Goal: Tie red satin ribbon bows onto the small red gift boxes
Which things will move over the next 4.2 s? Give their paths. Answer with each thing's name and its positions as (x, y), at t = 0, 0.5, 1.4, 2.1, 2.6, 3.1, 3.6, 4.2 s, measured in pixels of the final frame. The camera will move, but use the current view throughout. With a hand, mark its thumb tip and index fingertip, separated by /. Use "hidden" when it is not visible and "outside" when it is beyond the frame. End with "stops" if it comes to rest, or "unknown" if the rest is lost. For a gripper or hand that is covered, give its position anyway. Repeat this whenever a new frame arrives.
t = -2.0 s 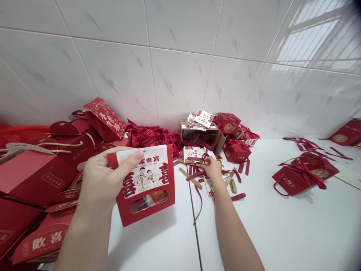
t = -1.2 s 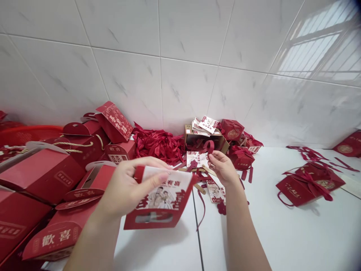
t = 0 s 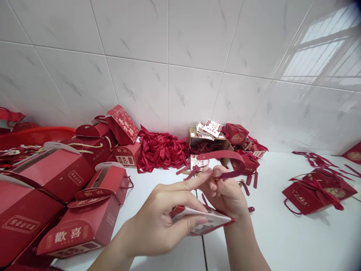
red gift bag with wedding couple picture: (204, 221) (175, 202) (184, 207) (194, 199) (193, 200) (193, 187) (193, 186) (187, 178)
red strap handle: (232, 154) (187, 179) (176, 193) (175, 191) (173, 194) (184, 229) (190, 232) (187, 224)
left hand: (202, 219)/(208, 221) (184, 178)/(185, 179) (184, 191)/(187, 174) (176, 185)/(184, 183) (179, 187)/(185, 184) (184, 219)/(200, 219) (178, 220)/(181, 182) (181, 200)/(192, 212)
right hand: (218, 183)/(214, 178) (201, 184)/(197, 184) (198, 190)/(216, 173) (198, 202)/(202, 207) (197, 201)/(203, 206) (201, 203)/(209, 207) (211, 209)/(214, 228) (200, 202)/(193, 189)

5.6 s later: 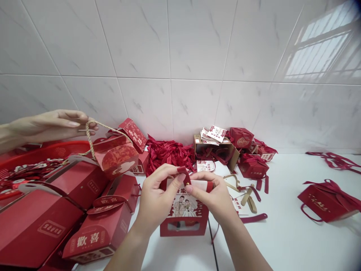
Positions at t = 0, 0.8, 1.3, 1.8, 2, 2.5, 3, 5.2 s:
red gift bag with wedding couple picture: (184, 209) (189, 209) (288, 187) (299, 197) (302, 200) stops
red strap handle: (184, 175) (186, 176) (306, 160) (313, 170) (316, 175) stops
small red patterned gift box with rope handle: (116, 157) (116, 157) (168, 179) (166, 179) (167, 180) (190, 190) (189, 209) (188, 214)
left hand: (183, 176)/(185, 173) (185, 175)/(187, 172) (172, 173)/(167, 161) (172, 180)/(163, 167) (170, 181)/(164, 169) (184, 187)/(187, 179) (170, 172)/(173, 164) outside/(158, 266)
right hand: (186, 189)/(189, 182) (190, 189)/(190, 183) (300, 174)/(306, 176) (308, 166)/(309, 162) (249, 164)/(248, 161) (199, 181)/(195, 181) (202, 201)/(205, 204) (263, 159)/(260, 161)

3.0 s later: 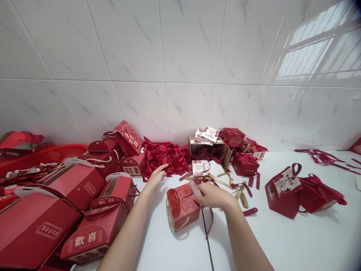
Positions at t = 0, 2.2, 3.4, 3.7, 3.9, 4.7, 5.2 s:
left hand: (166, 173)/(169, 165) outside/(154, 260) (188, 199)/(195, 197) (191, 197)/(196, 199) (191, 200)/(196, 201) (190, 195)/(194, 203) (191, 195)/(194, 201)
right hand: (197, 199)/(199, 202) (252, 157)/(249, 159) (197, 199)/(204, 208) (198, 198)/(203, 208) (195, 197)/(205, 207) (193, 197)/(201, 208) (195, 197)/(198, 208)

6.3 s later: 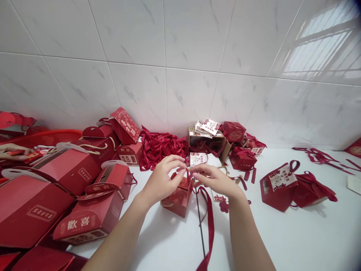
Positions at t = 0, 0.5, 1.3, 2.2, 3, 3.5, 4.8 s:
small red patterned gift box with rope handle: (177, 197) (178, 194) (181, 198) (173, 268) stops
red satin ribbon: (210, 214) (203, 185) (195, 209) (193, 198) (193, 244) (187, 243) outside
left hand: (183, 171)/(187, 173) (172, 189)/(172, 184) (174, 180)/(175, 179) (137, 146)/(137, 146) (141, 254)/(135, 270) outside (122, 250)/(132, 222)
right hand: (193, 175)/(189, 174) (247, 168)/(243, 170) (181, 178)/(182, 185) (202, 170)/(200, 173) (208, 249)/(217, 262) outside (233, 242)/(217, 214)

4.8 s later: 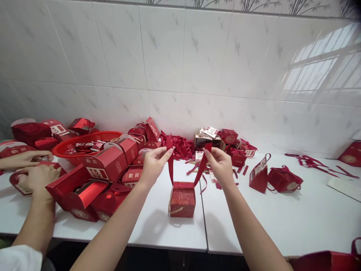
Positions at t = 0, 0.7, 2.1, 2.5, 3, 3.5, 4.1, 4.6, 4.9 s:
red satin ribbon: (189, 182) (185, 158) (184, 160) (183, 184) (184, 191) (185, 191) (186, 192) stops
left hand: (174, 150)/(173, 151) (184, 157)/(178, 150) (177, 162)/(178, 156) (151, 180)/(155, 182) (162, 187)/(162, 185) (181, 192)/(174, 188) (180, 191)/(182, 198) (181, 194)/(186, 191) (182, 195)/(188, 190)
right hand: (205, 151)/(203, 151) (189, 155)/(189, 156) (199, 161)/(190, 157) (222, 180)/(222, 186) (221, 185)/(222, 180) (190, 190)/(194, 184) (195, 187)/(195, 194) (188, 193)/(186, 197) (191, 192)/(190, 194)

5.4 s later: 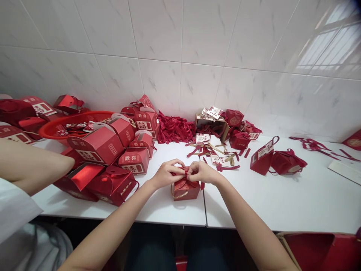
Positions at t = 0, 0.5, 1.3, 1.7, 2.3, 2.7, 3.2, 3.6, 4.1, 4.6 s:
small red patterned gift box with rope handle: (186, 186) (186, 186) (186, 186) (186, 186) (186, 186) (182, 181) (209, 161) (242, 129) (238, 129) (238, 129)
red satin ribbon: (186, 173) (185, 174) (184, 171) (183, 172) (184, 171) (178, 170) (210, 150) (246, 120) (240, 121) (240, 121)
left hand: (184, 175)/(187, 178) (176, 171)/(179, 174) (177, 170)/(171, 175) (173, 167)/(168, 171) (173, 169)/(171, 168) (172, 173)/(169, 163) (169, 184)/(166, 176) (168, 183)/(165, 177) (177, 162)/(175, 157) (178, 138)/(176, 135)
right hand: (189, 178)/(189, 181) (196, 172)/(196, 172) (197, 172)/(201, 174) (199, 174)/(204, 179) (198, 175)/(205, 178) (184, 172)/(182, 170) (217, 151)/(216, 152) (250, 120)/(249, 121) (241, 128)/(242, 124) (216, 133)/(213, 131)

